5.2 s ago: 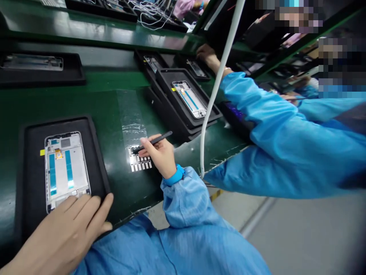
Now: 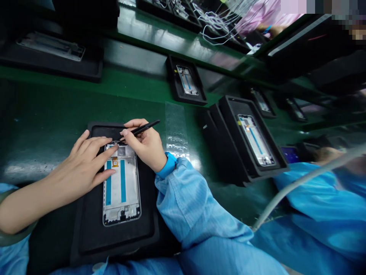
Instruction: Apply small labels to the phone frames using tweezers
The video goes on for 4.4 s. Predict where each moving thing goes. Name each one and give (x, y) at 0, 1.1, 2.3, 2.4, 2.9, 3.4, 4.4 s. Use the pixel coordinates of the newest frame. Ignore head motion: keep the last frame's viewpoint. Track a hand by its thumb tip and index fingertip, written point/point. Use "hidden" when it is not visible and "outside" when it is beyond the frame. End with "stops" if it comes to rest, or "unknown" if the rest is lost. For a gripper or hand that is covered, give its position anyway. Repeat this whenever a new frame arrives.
black tweezers: (139, 131) (127, 139) (134, 136) (134, 136) (131, 141) (139, 135) (132, 133)
right hand: (122, 132)/(124, 126) (117, 137)/(114, 132) (117, 137)/(119, 134) (116, 138)/(118, 135) (114, 141)/(115, 140) (119, 137)/(121, 133) (116, 135)/(118, 132)

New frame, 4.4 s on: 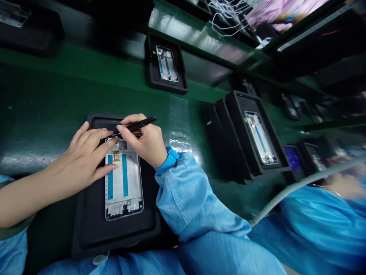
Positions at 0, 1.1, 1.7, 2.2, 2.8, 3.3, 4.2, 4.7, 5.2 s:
left hand: (114, 166)/(117, 140) (115, 166)/(116, 140) (115, 166)/(112, 142) (114, 156)/(112, 140) (113, 140)/(113, 132) (113, 134)/(112, 135) (113, 147)/(109, 133) stops
right hand: (119, 127)/(121, 124) (120, 126)/(117, 123) (124, 127)/(127, 124) (124, 131)/(124, 129) (122, 129)/(122, 128) (119, 132)/(119, 132) (118, 126)/(120, 124) (113, 130)/(115, 127) (112, 127)/(113, 126)

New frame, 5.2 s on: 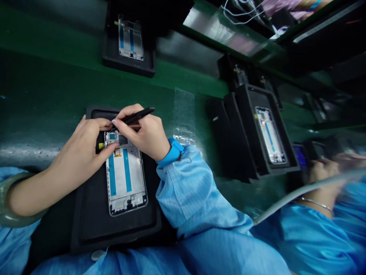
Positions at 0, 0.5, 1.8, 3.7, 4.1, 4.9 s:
black tweezers: (133, 118) (135, 117) (139, 116) (232, 177) (195, 174) (224, 166)
clear plastic label sheet: (185, 123) (185, 123) (185, 123) (185, 123) (194, 137) (204, 147)
left hand: (114, 141)/(111, 127) (114, 141)/(110, 127) (114, 141)/(110, 126) (154, 218)/(155, 192) (175, 174)/(183, 158) (201, 163)/(187, 167)
right hand: (114, 121)/(116, 120) (117, 119)/(119, 118) (123, 115)/(125, 115) (224, 165)/(216, 168) (188, 174)/(188, 164) (205, 157)/(196, 164)

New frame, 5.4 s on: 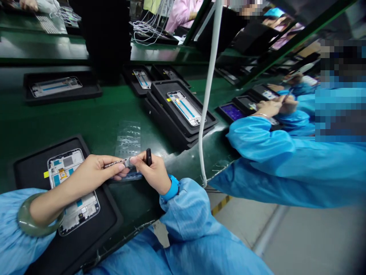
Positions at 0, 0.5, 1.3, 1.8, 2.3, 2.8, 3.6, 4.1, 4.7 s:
black tweezers: (149, 158) (145, 158) (188, 156) (184, 164) (162, 161) (156, 159) (130, 155) (77, 143) (69, 150)
clear plastic label sheet: (129, 150) (127, 154) (132, 153) (132, 160) (118, 143) (116, 136) stops
small silver label: hidden hidden hidden hidden hidden (138, 168) (105, 173) (48, 162) (45, 169)
left hand: (129, 166)/(130, 168) (126, 164)/(128, 165) (136, 187)/(148, 175) (141, 194)/(148, 177) (136, 192)/(142, 177) (134, 193)/(141, 179) (107, 172)/(107, 178) (58, 199)/(53, 168) (55, 205)/(50, 179)
right hand: (130, 157)/(134, 166) (128, 163)/(127, 162) (193, 144)/(175, 145) (171, 160)/(172, 158) (148, 160)/(151, 161) (142, 160)/(147, 161) (115, 153)/(118, 154) (51, 145)/(65, 146) (42, 157)/(58, 157)

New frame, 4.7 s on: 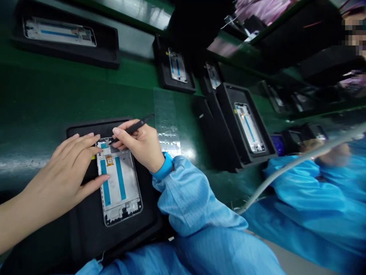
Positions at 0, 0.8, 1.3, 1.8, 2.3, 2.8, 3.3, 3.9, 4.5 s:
black tweezers: (133, 128) (132, 129) (141, 124) (134, 125) (132, 126) (131, 127) (128, 128) (125, 125) (127, 124)
left hand: (107, 177)/(102, 149) (105, 175)/(106, 147) (107, 171)/(108, 146) stops
right hand: (111, 128)/(118, 131) (110, 129)/(117, 132) (116, 124)/(120, 125) (112, 128)/(115, 121) (112, 129)/(113, 123) (111, 131)/(112, 126) (108, 131)/(108, 129) (106, 129)/(105, 126) (109, 128)/(108, 127)

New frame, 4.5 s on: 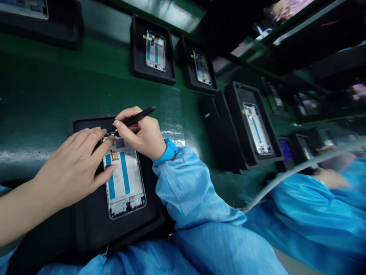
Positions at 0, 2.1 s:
black tweezers: (134, 119) (213, 160)
right hand: (115, 122)/(114, 122) (199, 155)/(200, 154)

